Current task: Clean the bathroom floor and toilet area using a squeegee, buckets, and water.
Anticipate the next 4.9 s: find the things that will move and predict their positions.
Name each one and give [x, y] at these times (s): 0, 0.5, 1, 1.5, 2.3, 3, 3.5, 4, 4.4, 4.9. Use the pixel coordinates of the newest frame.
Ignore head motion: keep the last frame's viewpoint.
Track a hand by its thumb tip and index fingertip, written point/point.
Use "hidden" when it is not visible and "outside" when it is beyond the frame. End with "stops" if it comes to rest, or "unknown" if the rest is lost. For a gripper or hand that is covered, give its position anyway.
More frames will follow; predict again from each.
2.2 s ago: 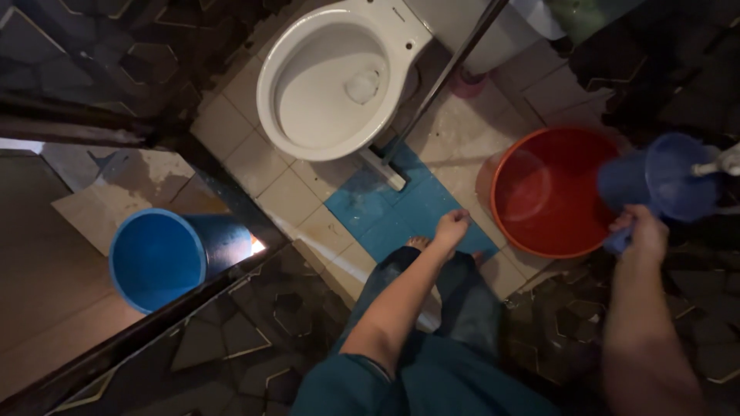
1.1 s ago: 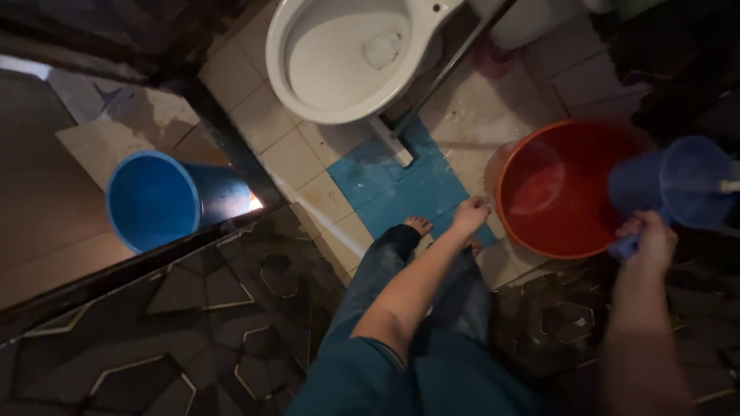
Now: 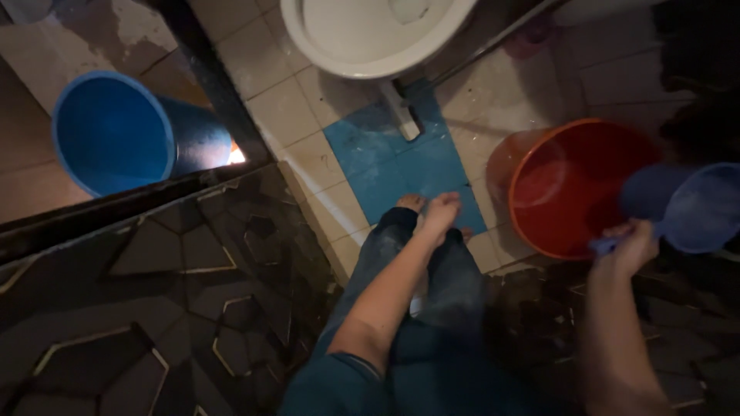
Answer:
blue plastic water dipper: [688, 207] [421, 184] [304, 201] [257, 138] [339, 138] [665, 246] [668, 250] [682, 253] [635, 226] [608, 213]
left hand: [459, 201]/[460, 194] [395, 207]/[385, 208] [303, 220]/[312, 217] [288, 220]/[298, 214] [348, 173]/[368, 171] [501, 229]/[502, 233] [518, 237]/[523, 240] [578, 247]/[577, 244] [614, 238]/[605, 230] [582, 226]/[566, 192]
right hand: [638, 221]/[635, 221] [424, 240]/[426, 225] [312, 220]/[316, 190] [276, 129]/[280, 136] [366, 174]/[368, 160] [601, 263]/[606, 261] [609, 272]/[608, 271] [617, 271]/[620, 268] [601, 272]/[584, 272] [694, 237]/[714, 242]

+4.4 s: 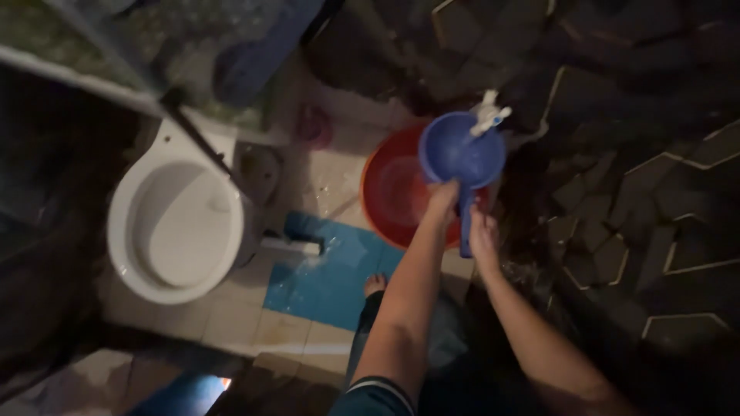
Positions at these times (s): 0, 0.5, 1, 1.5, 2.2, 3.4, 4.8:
blue plastic water dipper: [462, 153] [446, 160] [448, 154] [448, 153] [443, 163] [260, 283] [134, 353]
white plastic tap: [488, 114] [484, 121] [484, 118] [477, 120] [471, 125] hidden hidden
left hand: [463, 173]/[461, 170] [440, 186]/[408, 176] [442, 178]/[410, 166] [444, 176]/[409, 168] [438, 186]/[407, 179] [283, 296]/[254, 279] [123, 345]/[130, 338]
right hand: [475, 207]/[472, 216] [471, 136]/[486, 125] [483, 141]/[467, 129] [479, 138]/[462, 135] [478, 145]/[459, 136] [235, 355]/[235, 360] [108, 352]/[132, 362]

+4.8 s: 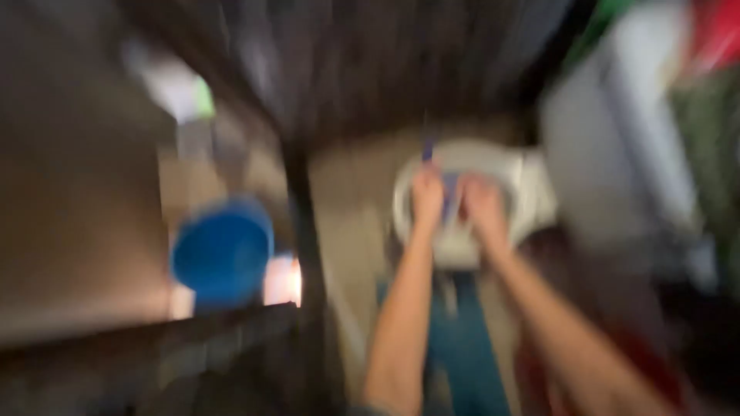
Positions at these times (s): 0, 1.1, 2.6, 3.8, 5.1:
blue plastic water dipper: [449, 194] [497, 132] [620, 309] [653, 297] [736, 413]
left hand: [433, 176]/[438, 176] [374, 312]/[369, 309] [590, 330]/[578, 327] [633, 322]/[634, 328] [614, 352]/[600, 331]
right hand: [470, 182]/[459, 203] [482, 145]/[485, 142] outside [692, 351]/[666, 335] outside

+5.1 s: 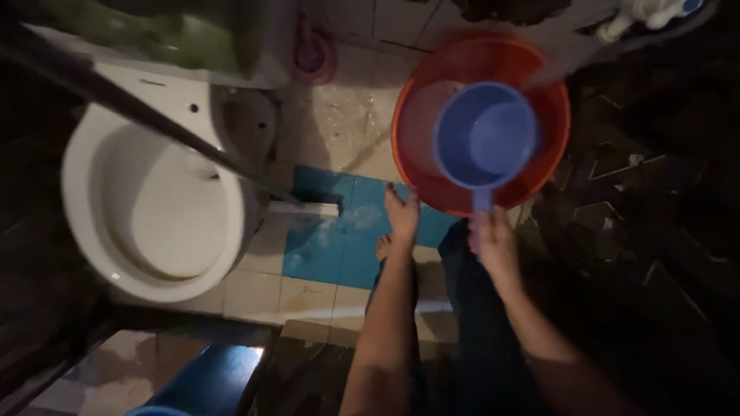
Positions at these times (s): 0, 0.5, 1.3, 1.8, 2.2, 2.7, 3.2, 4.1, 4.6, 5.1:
blue plastic water dipper: [486, 136] [504, 150] [431, 188] [520, 139] [395, 281] [254, 405] outside [218, 394] [234, 323] [461, 174]
red plastic bucket: [481, 125] [465, 129] [475, 180] [489, 161] [474, 148] stops
left hand: [409, 188]/[390, 183] [435, 179]/[424, 165] [399, 205]/[389, 203] [436, 219]/[413, 201] [344, 294]/[332, 295] [275, 413]/[274, 401] outside [241, 364]/[242, 366] [294, 338]/[287, 329] [427, 247]/[399, 236]
right hand: [483, 214]/[475, 218] [502, 206]/[507, 190] [447, 229]/[451, 234] [525, 228]/[532, 224] [453, 356]/[445, 328] outside/[277, 399] [9, 396]/[22, 387] [249, 372]/[259, 374] [283, 348]/[284, 329] [453, 224]/[454, 228]

